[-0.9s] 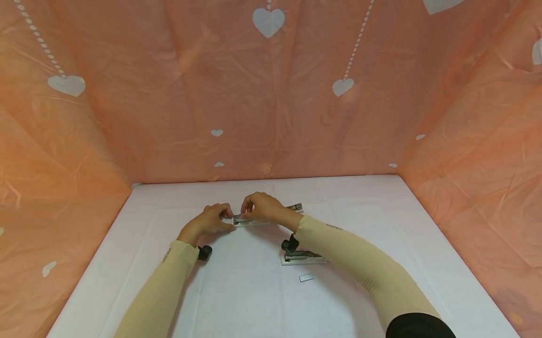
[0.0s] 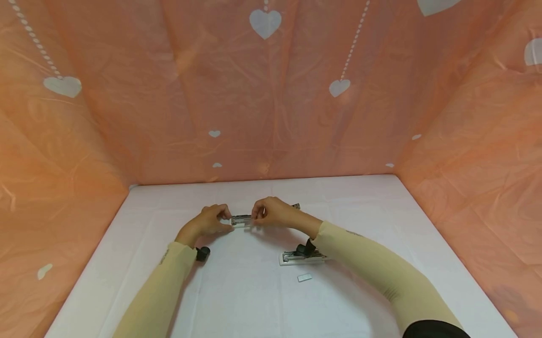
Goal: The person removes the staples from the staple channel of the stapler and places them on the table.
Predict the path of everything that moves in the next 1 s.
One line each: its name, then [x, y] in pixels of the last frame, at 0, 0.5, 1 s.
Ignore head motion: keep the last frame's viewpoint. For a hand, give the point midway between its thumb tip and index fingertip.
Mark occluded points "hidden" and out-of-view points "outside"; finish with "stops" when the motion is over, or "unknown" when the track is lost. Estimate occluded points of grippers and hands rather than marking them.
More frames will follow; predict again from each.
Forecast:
silver strip of staples: [248, 223] [251, 234] [254, 237]
right hand: [249, 223] [252, 234] [256, 238]

